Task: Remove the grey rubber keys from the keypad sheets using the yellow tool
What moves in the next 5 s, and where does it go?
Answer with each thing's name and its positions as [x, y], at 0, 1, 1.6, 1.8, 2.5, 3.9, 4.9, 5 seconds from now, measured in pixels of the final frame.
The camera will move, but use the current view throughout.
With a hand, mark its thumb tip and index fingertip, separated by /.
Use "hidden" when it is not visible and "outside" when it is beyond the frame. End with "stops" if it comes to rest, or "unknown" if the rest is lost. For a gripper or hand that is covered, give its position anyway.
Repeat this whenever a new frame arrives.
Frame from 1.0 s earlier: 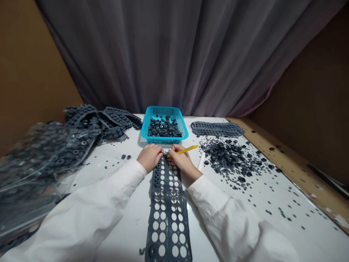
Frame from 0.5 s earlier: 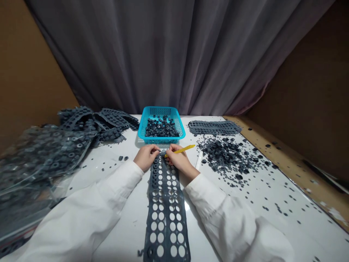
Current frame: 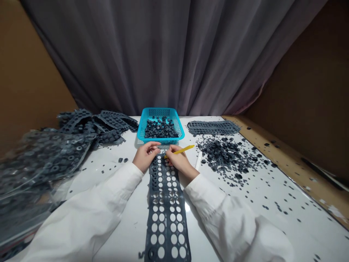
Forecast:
yellow pen-shaped tool: [181, 151] [181, 151] [182, 151] [181, 150] [179, 153] [174, 150] [177, 149] [177, 149]
small grey rubber key: [156, 148] [154, 140] [149, 135] [143, 132] hidden hidden hidden hidden
left hand: [160, 149]/[161, 145] [152, 133]/[156, 143] [148, 131]/[155, 139] [143, 128]/[148, 135] [154, 159]/[157, 157] [155, 156]/[156, 158] stops

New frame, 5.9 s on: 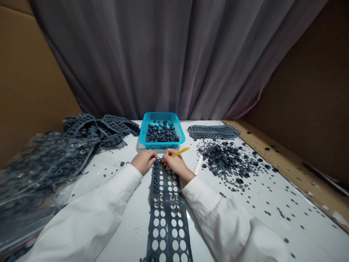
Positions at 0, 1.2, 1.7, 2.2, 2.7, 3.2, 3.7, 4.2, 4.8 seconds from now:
right hand: [164, 157]/[167, 158] [165, 156]/[167, 158] [165, 156]/[167, 157] [170, 151]/[171, 153] [166, 154]/[169, 157] [164, 156]/[166, 159] stops

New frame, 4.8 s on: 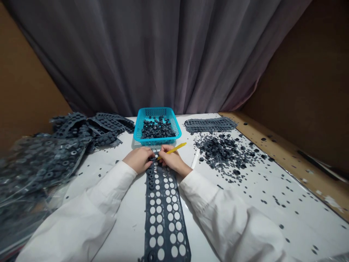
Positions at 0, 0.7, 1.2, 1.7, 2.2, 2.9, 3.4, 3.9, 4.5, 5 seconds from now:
small grey rubber key: hidden hidden hidden hidden hidden [146, 146] [145, 142] [136, 133] [133, 134] hidden
left hand: [152, 161]/[154, 158] [153, 157]/[154, 159] [152, 155]/[153, 156] [155, 160]/[155, 158] [154, 159]/[155, 158] [148, 146]/[147, 146] [145, 137]/[149, 140] [134, 129]/[139, 135] [134, 135]/[132, 136] [145, 142]/[143, 133]

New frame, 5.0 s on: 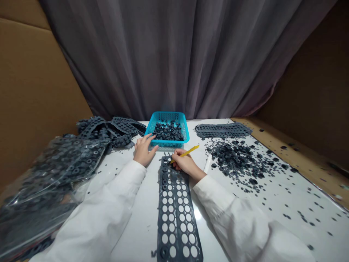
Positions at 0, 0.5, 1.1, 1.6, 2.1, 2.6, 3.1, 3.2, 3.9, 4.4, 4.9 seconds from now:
left hand: [157, 145]/[156, 136] [165, 155]/[164, 156] [162, 155]/[162, 156] [160, 163]/[164, 161] [163, 163]/[167, 163] [164, 162]/[166, 164] [162, 163]/[168, 163] [163, 162]/[168, 164] [164, 161]/[166, 163] [163, 151]/[163, 149] [167, 150]/[171, 146]

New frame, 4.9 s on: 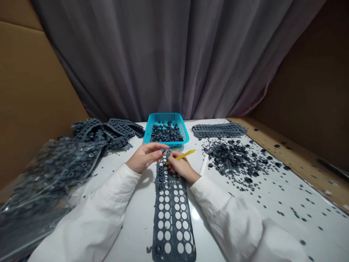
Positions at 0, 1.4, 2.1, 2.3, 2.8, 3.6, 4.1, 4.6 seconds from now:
small grey rubber key: [163, 150] [172, 154] [169, 153] [152, 140] hidden hidden hidden hidden
left hand: [163, 152]/[167, 147] [170, 157]/[173, 153] [166, 152]/[166, 150] [153, 141]/[148, 144] [155, 148]/[153, 137] [158, 170]/[163, 166] [161, 169]/[164, 170] [161, 169]/[166, 168]

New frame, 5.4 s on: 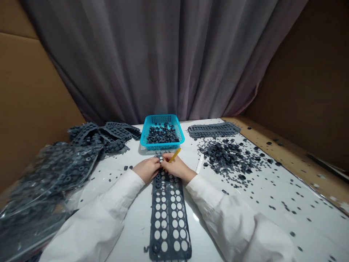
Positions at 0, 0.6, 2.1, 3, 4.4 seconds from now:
small grey rubber key: hidden hidden [148, 155] [143, 141] hidden
left hand: [158, 170]/[160, 170] [159, 167]/[161, 170] [149, 148]/[154, 156] [143, 143]/[144, 140] [156, 175]/[158, 171]

